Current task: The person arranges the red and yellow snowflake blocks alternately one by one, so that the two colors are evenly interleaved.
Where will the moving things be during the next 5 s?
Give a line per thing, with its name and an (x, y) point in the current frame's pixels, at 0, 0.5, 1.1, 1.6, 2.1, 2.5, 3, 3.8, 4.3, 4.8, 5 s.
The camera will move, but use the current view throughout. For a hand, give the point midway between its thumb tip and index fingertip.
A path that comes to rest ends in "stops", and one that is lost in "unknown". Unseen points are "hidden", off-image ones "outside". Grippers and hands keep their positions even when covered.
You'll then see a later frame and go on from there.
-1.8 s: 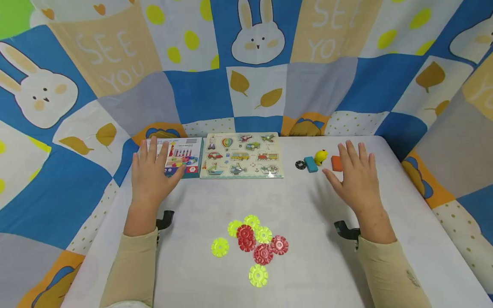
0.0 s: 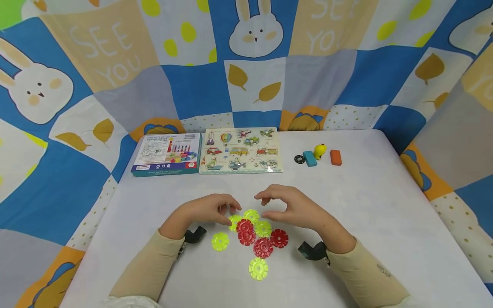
yellow snowflake block: (235, 223) (234, 223) (234, 223) (233, 221) (234, 222) (231, 218) (211, 191) (188, 186) stops
red snowflake block: (245, 228) (245, 228) (245, 228) (244, 228) (244, 230) (245, 231) (245, 233) (246, 235) (247, 210) (231, 184) (222, 180)
left hand: (237, 218) (238, 226) (236, 227) (238, 226) (238, 228) (233, 222) (215, 193) (191, 188) stops
right hand: (260, 209) (245, 231) (245, 230) (243, 230) (244, 233) (244, 234) (242, 236) (244, 239) (245, 214) (229, 187) (219, 182)

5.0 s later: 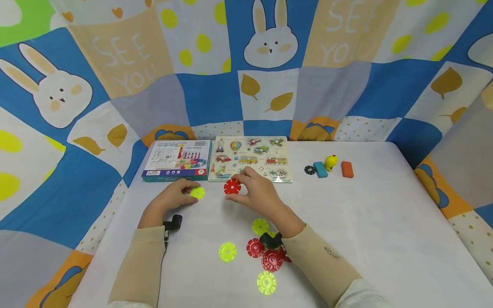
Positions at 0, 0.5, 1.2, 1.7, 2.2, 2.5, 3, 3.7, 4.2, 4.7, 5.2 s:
red snowflake block: (232, 187) (214, 188) (212, 191) stops
left hand: (200, 194) (200, 193) (200, 193) (200, 193) (200, 194) (202, 192) (214, 192) stops
right hand: (229, 190) (211, 189) (214, 192) (215, 193) (215, 193) (215, 192) (224, 194) (223, 248) (225, 254) (226, 255) (225, 246)

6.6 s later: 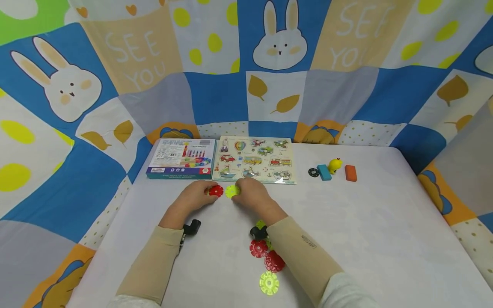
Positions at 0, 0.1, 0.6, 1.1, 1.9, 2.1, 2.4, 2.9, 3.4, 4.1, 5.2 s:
red snowflake block: (258, 248) (258, 248) (258, 248) (258, 248) (258, 248) (258, 248) (258, 247) (257, 249) (254, 189) (247, 190) (245, 191)
left hand: (218, 192) (219, 193) (219, 193) (226, 190) (234, 192) (234, 192) (234, 192) (233, 192) (234, 192) (234, 193) (249, 192)
right hand: (235, 194) (236, 193) (235, 193) (239, 192) (256, 216) (257, 240) (257, 249) (255, 249) (255, 190) (250, 190) (254, 194)

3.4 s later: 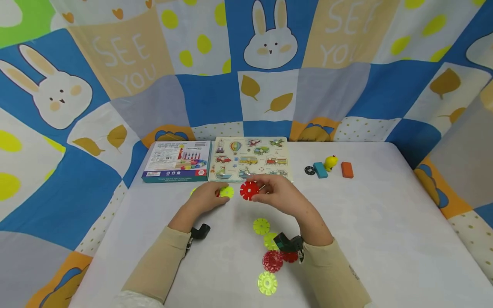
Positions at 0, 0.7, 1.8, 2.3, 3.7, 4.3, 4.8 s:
yellow snowflake block: (262, 227) (262, 227) (262, 227) (262, 227) (261, 188) (257, 192) (257, 192)
left hand: (230, 193) (230, 194) (246, 193) stops
right hand: (249, 191) (246, 191) (250, 194) (257, 210) (260, 187) (263, 194) (262, 194)

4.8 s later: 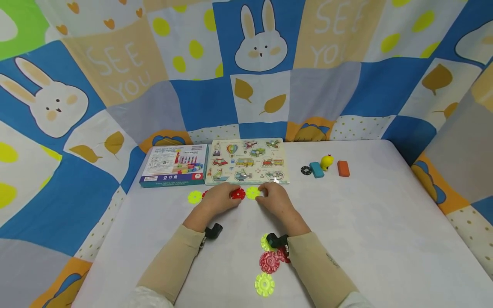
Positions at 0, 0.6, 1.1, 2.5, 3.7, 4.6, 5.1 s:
red snowflake block: (284, 254) (284, 254) (284, 254) (280, 193) (267, 192) stops
yellow snowflake block: (264, 285) (264, 285) (264, 285) (264, 285) (264, 285) (264, 285) (269, 270)
red snowflake block: (270, 262) (270, 262) (270, 262) (270, 262) (270, 262) (270, 262) (275, 250)
left hand: (242, 195) (255, 194) (254, 194) (254, 194) (259, 191) (271, 193) (271, 193)
right hand: (258, 195) (260, 197) (279, 234) (283, 194) (274, 196) (270, 278) (267, 276)

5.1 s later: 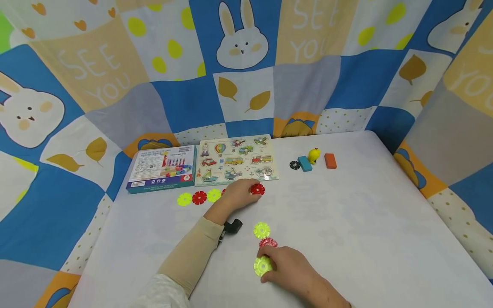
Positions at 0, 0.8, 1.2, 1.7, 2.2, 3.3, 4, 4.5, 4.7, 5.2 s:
yellow snowflake block: (263, 266) (279, 240) (277, 184) (273, 188) stops
red snowflake block: (268, 246) (279, 230) (281, 235) (281, 235) (281, 235) (281, 235) (285, 234) (295, 206) (293, 189) (286, 186)
left hand: (262, 190) (261, 190) (261, 190) (261, 191) (262, 190) (275, 189) stops
right hand: (261, 272) (279, 235) (277, 185) (275, 189) (277, 190) (280, 227) (282, 238) (297, 204) (296, 187) (293, 187)

